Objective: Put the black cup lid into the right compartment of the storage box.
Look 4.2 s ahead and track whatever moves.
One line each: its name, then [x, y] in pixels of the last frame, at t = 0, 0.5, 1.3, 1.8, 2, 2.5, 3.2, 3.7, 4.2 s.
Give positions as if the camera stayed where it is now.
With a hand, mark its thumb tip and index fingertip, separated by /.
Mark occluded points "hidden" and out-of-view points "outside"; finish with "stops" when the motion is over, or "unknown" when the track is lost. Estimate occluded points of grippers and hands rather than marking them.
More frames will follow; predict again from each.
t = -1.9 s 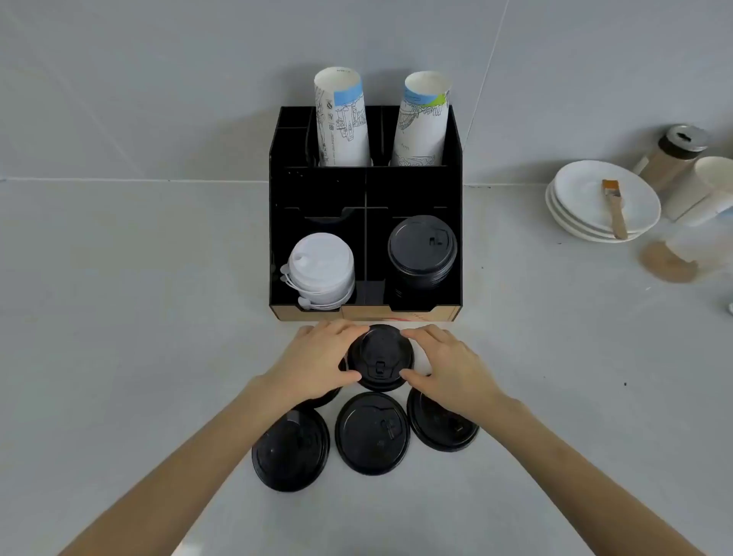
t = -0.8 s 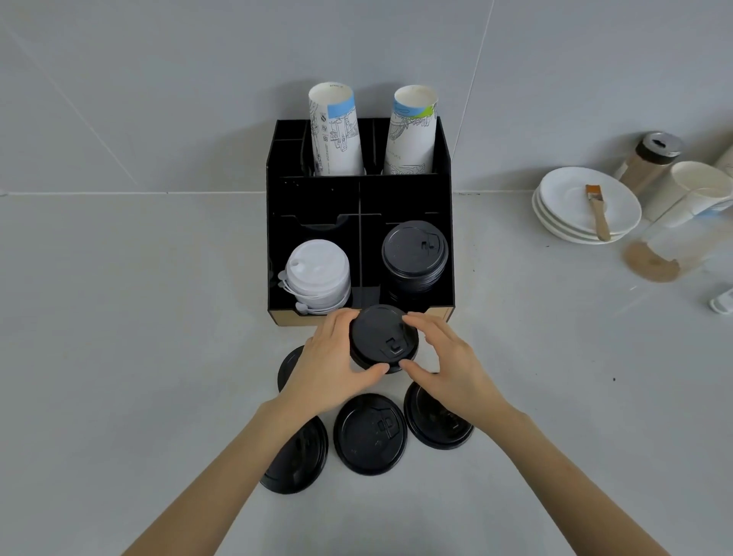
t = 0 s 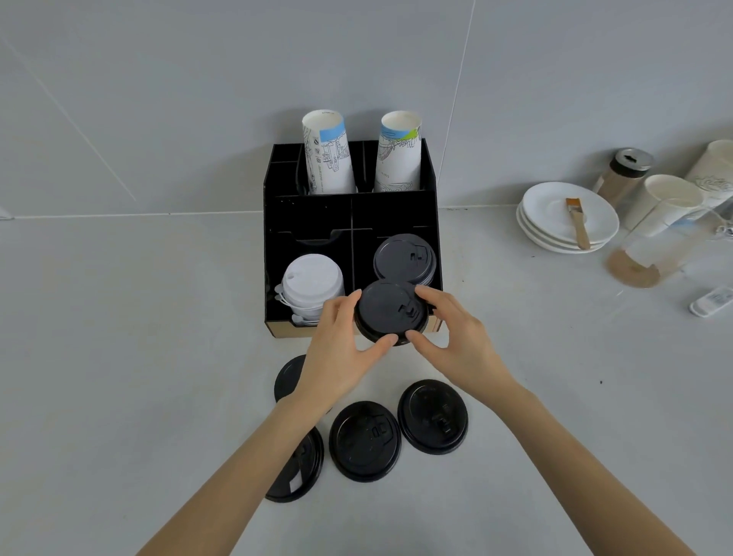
black cup lid: [391, 311] [401, 254] [407, 256] stops
black cup lid: [433, 416] [433, 416] [433, 416] [433, 416] [433, 416] [433, 416] [433, 417] [431, 395] [422, 348]
left hand: [394, 331]/[364, 283] [406, 276]/[373, 246] [411, 279]/[381, 248] [409, 279]/[378, 252] [405, 282]/[376, 251] [413, 358]/[406, 322] [422, 437]/[426, 378] [428, 415]/[418, 360] [424, 368]/[402, 321]
right hand: [408, 327]/[413, 285] [422, 269]/[417, 225] [422, 277]/[425, 237] [433, 272]/[425, 239] [435, 272]/[429, 238] [451, 345]/[450, 307] [444, 444]/[453, 392] [448, 420]/[454, 378] [438, 370]/[445, 329]

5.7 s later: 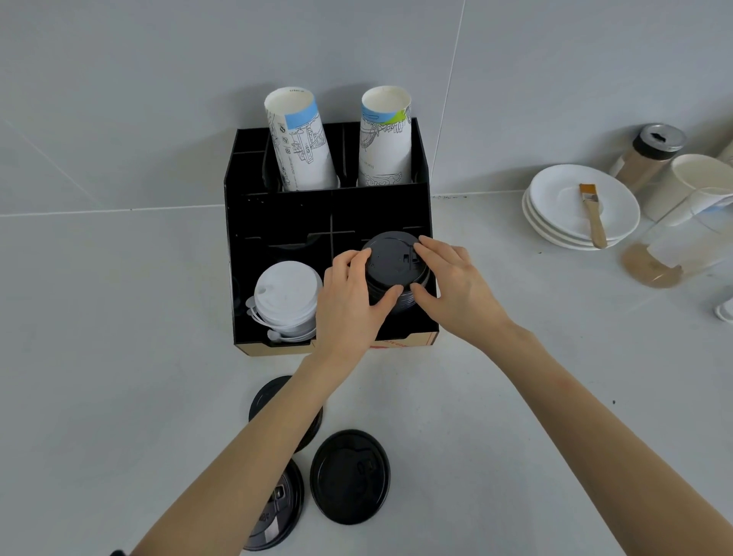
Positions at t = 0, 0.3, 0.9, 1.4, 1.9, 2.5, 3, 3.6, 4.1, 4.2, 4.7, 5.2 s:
black cup lid: [349, 477] [349, 477] [349, 477] [349, 477] [352, 470] [357, 461] [379, 394] [398, 272] [395, 259] stops
left hand: [396, 284]/[367, 246] [395, 285]/[367, 249] [367, 317]/[349, 276] [342, 442]/[332, 390] [347, 503]/[337, 430] [353, 495]/[345, 419] [366, 423]/[357, 365] [382, 296]/[371, 250] [384, 280]/[372, 237] [384, 281]/[372, 240] [374, 284]/[363, 240] [304, 341]/[299, 300]
right hand: [413, 282]/[417, 241] [405, 287]/[415, 244] [410, 307]/[416, 259] [387, 438]/[383, 382] [370, 494]/[360, 429] [376, 487]/[367, 425] [397, 426]/[399, 370] [415, 297]/[423, 249] [407, 278]/[415, 238] [405, 280]/[415, 240] [405, 281]/[415, 238] [352, 337]/[351, 292]

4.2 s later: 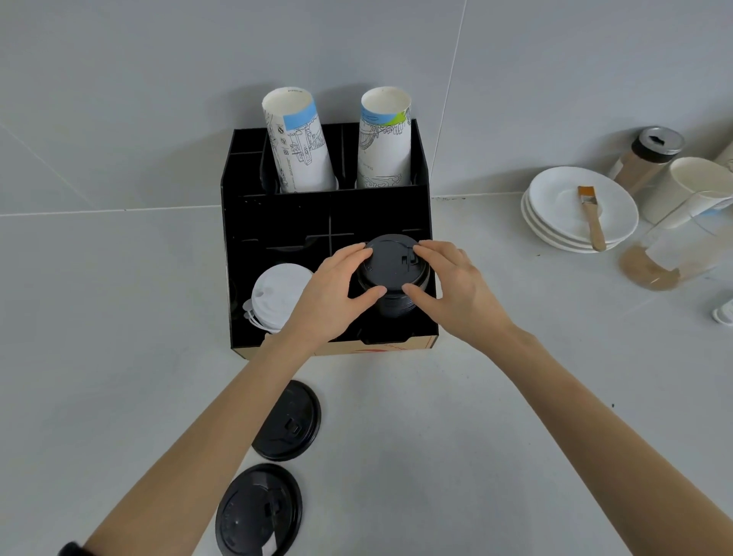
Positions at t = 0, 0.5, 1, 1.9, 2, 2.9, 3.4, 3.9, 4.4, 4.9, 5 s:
black cup lid: [286, 420] [286, 420] [286, 420] [279, 423] [279, 420] [333, 381] [371, 318] [394, 262] stops
left hand: [384, 284]/[371, 242] [374, 287]/[362, 243] [303, 346]/[298, 303] [263, 440]/[254, 382] [266, 441]/[256, 382] [330, 404]/[312, 345] [365, 343]/[345, 287] [393, 289]/[366, 244] stops
right hand: [405, 283]/[415, 243] [406, 285]/[415, 241] [352, 342]/[350, 296] [299, 442]/[298, 390] [295, 444]/[296, 389] [346, 402]/[352, 344] [386, 341]/[392, 283] [413, 282]/[413, 237] [409, 280]/[408, 237] [409, 287]/[411, 245] [409, 287]/[411, 245]

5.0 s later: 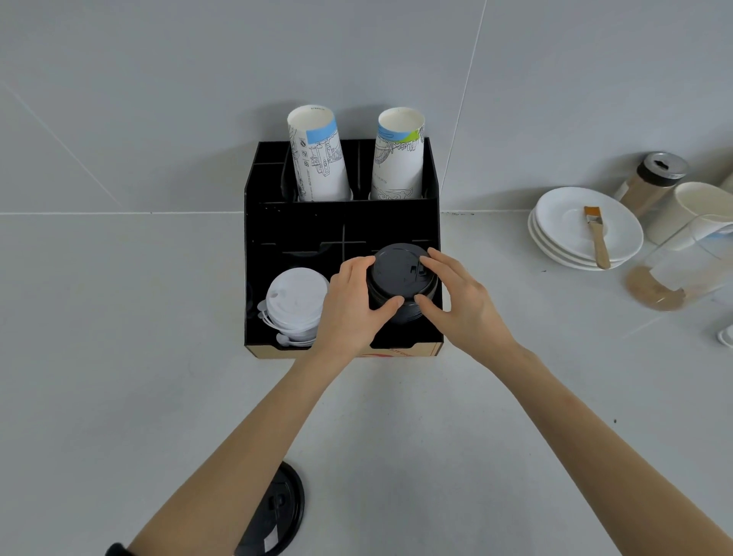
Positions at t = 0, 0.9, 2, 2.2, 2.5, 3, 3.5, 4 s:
black cup lid: [271, 509] [271, 509] [273, 499] [283, 479] [311, 428] [365, 339] [397, 276] [403, 268]
left hand: [400, 297]/[377, 255] [290, 402]/[282, 353] [266, 539]/[249, 455] [277, 520]/[260, 437] [303, 462]/[292, 394] [354, 368]/[347, 310] [389, 301]/[382, 248] [395, 288]/[389, 244]
right hand: [417, 294]/[420, 255] [327, 408]/[321, 355] [284, 524]/[271, 462] [295, 508]/[284, 445] [324, 457]/[319, 397] [383, 366]/[382, 313] [412, 297]/[416, 251] [415, 286]/[421, 246]

